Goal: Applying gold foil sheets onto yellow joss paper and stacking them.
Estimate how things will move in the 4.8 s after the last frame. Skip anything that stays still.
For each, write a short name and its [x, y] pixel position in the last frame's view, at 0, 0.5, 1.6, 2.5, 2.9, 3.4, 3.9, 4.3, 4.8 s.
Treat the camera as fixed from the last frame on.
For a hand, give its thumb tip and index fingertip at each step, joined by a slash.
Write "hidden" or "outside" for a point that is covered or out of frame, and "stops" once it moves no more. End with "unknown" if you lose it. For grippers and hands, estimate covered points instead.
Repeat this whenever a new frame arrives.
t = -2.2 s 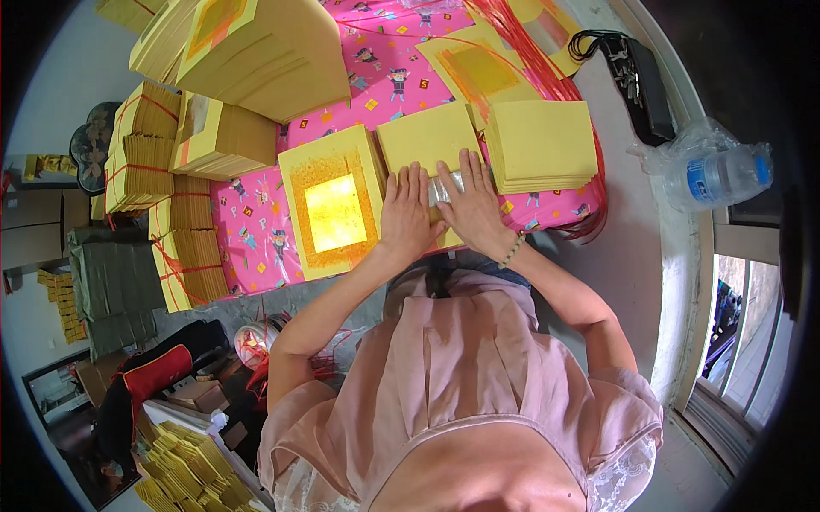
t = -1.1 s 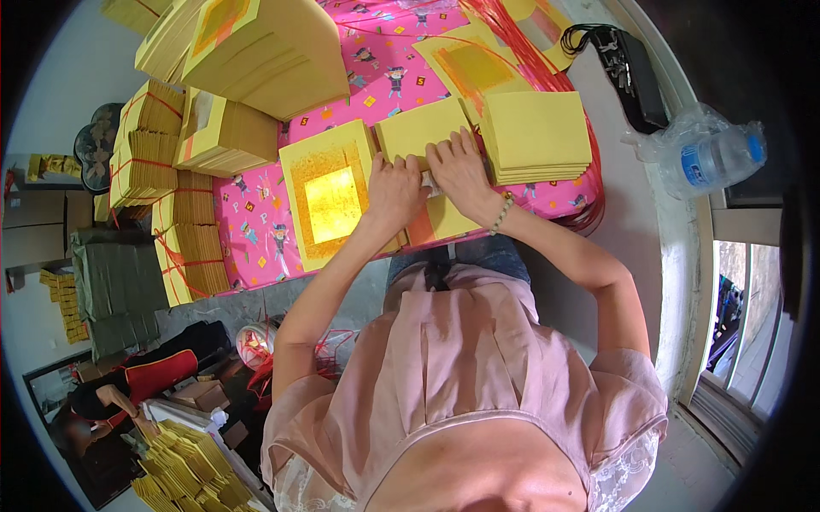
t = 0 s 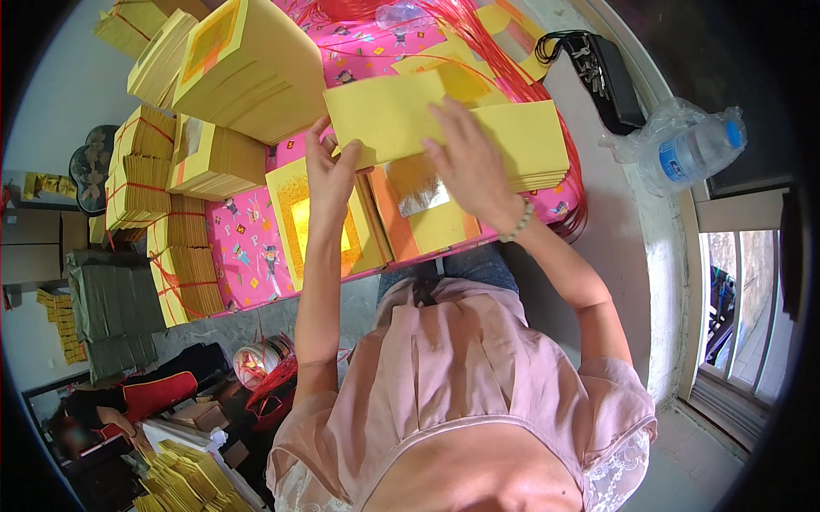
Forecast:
yellow joss paper with silver foil: [387, 116] [508, 131] [508, 148] [513, 134] stops
left hand: [355, 140]/[328, 116] [479, 148]/[467, 135] [483, 167]/[461, 149] [451, 227]/[437, 194] [435, 256]/[433, 219] [435, 252]/[428, 225] [437, 251]/[428, 223] [436, 253]/[431, 219] [418, 233]/[430, 209]
right hand: [425, 144]/[436, 109] [549, 141]/[561, 114] [544, 159]/[554, 135] [513, 210]/[513, 193] [474, 240]/[466, 227] [476, 230]/[477, 225] [475, 227]/[472, 219] [473, 224]/[476, 219] [451, 230]/[442, 203]

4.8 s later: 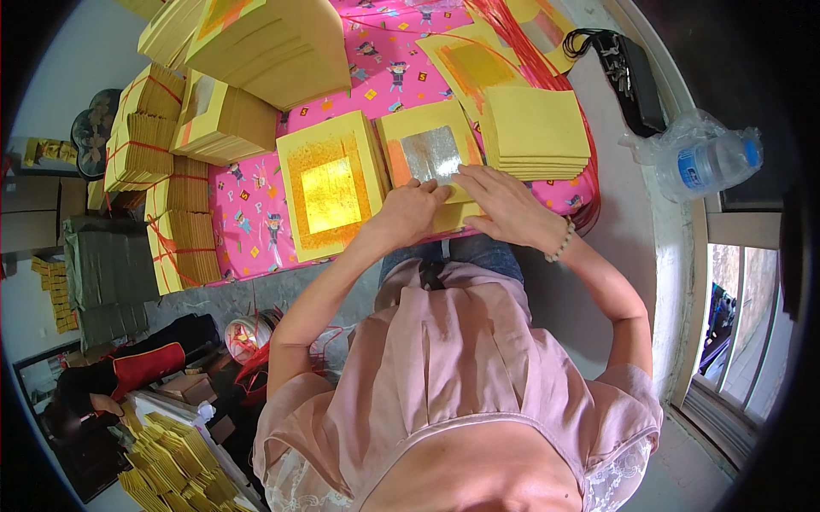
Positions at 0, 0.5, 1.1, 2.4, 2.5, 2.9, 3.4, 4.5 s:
yellow joss paper with silver foil: [430, 154] [428, 145] [425, 125] [430, 135] [430, 135] [430, 135] [433, 136] [427, 133]
left hand: [431, 211]/[445, 187] [436, 176]/[436, 171] [446, 170]/[442, 127] [453, 191]/[447, 139] [453, 193]/[447, 140] [459, 203]/[449, 145] [462, 207]/[454, 149] [448, 213]/[428, 162]
right hand: [467, 210]/[462, 181] [468, 175]/[462, 166] [446, 124]/[440, 111] [428, 124]/[421, 112] [428, 124]/[421, 111] [428, 125]/[419, 111] [431, 120]/[422, 109] [449, 201]/[446, 153]

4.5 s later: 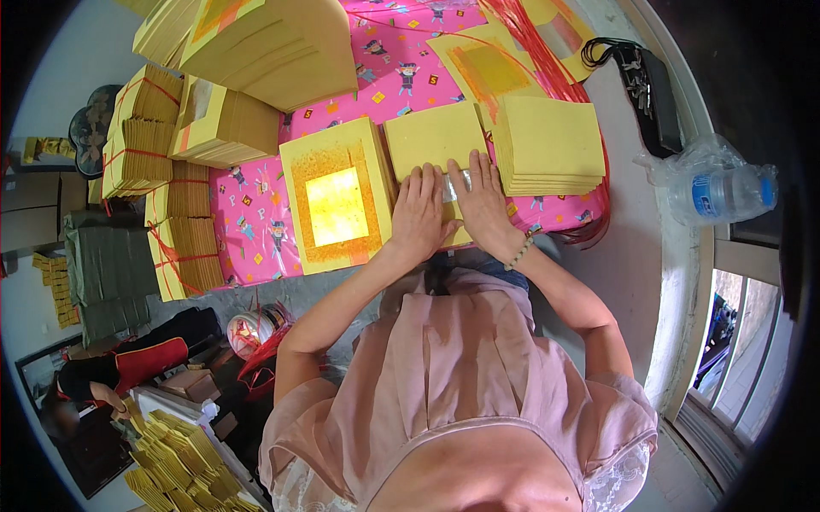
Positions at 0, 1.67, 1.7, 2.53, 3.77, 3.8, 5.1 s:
yellow joss paper with silver foil: [436, 138] [434, 141] [434, 140] [437, 127] [549, 125] [549, 127] [559, 141]
left hand: [455, 222]/[436, 170] [442, 230]/[420, 181] [441, 230]/[420, 180] [418, 148]/[378, 125] [517, 140]/[499, 112] [519, 141]/[499, 113] [520, 150]/[508, 86]
right hand: [456, 209]/[454, 160] [449, 204]/[453, 164] [451, 201]/[453, 163] [454, 163]/[452, 146] [586, 148]/[596, 130] [585, 150]/[595, 132] [573, 189]/[600, 155]

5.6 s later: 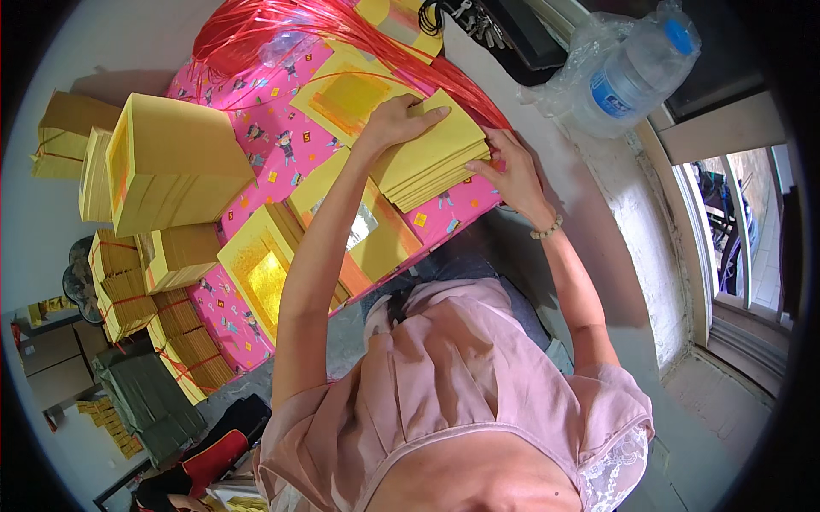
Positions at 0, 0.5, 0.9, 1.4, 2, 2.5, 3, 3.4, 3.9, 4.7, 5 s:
left hand: [451, 112]/[421, 110] [453, 114]/[428, 107] [456, 111]/[427, 104] [439, 104]/[408, 82] [303, 322]/[282, 302] [317, 326]/[269, 302] [322, 327]/[262, 309] [316, 322]/[267, 309] [318, 321]/[269, 310] [316, 326]/[304, 316] [313, 322]/[303, 315]
right hand: [469, 164]/[479, 129] [468, 167]/[478, 124] [475, 149]/[477, 119] [488, 140]/[494, 106] [340, 300]/[328, 286] [340, 310]/[325, 297] [345, 309]/[325, 298] [346, 302]/[319, 292] [346, 300]/[321, 291] [332, 301]/[333, 290] [328, 297]/[330, 287]

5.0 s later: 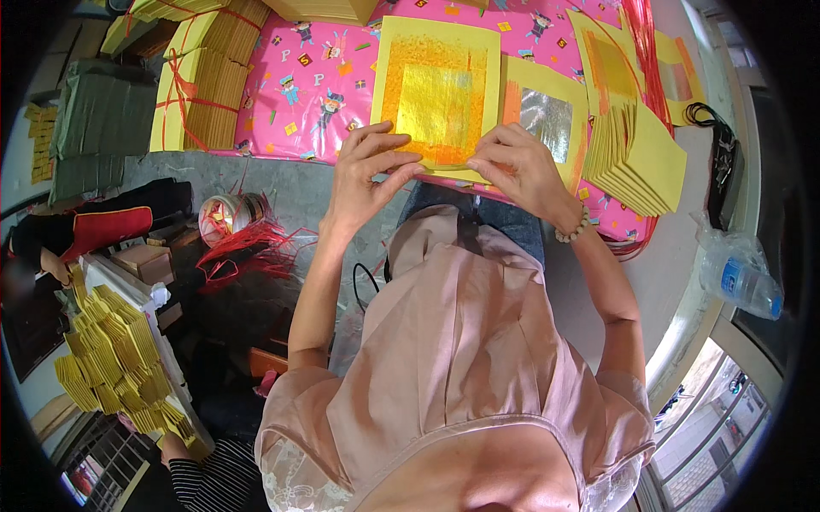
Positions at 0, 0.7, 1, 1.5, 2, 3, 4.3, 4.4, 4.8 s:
yellow joss paper with gold foil: [436, 102] [434, 97] [436, 88] [441, 59] stops
left hand: [416, 171]/[415, 156] [419, 165]/[412, 143] [416, 146]/[411, 131] [456, 134]/[466, 84] [470, 119]/[465, 62] [469, 115]/[464, 60] [470, 133]/[460, 63] [469, 139]/[461, 63] [461, 146]/[455, 68]
right hand: [476, 169]/[480, 161] [477, 163]/[486, 155] [471, 150]/[476, 133] [482, 46]/[487, 43] [468, 29]/[474, 24] [438, 33]/[438, 28] [475, 121]/[461, 85] [476, 127]/[459, 87] [469, 140]/[458, 95]

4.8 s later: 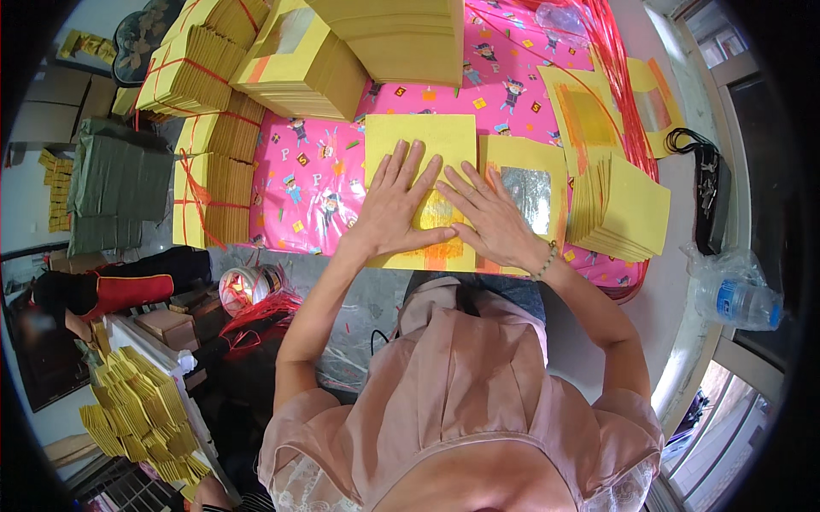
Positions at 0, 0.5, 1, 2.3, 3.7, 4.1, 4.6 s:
yellow joss paper with gold foil: [420, 151] [420, 151] [418, 151] [351, 151] [321, 195] stops
left hand: [450, 232]/[436, 158] [422, 241]/[405, 173] [380, 183]/[364, 149] [315, 176]/[308, 162] [369, 218]/[281, 193] [367, 216]/[284, 188] [370, 246]/[334, 203]
right hand: [456, 225]/[441, 185] [454, 228]/[442, 184] [449, 189]/[442, 162] [461, 208]/[459, 194] [466, 270]/[465, 247] stops

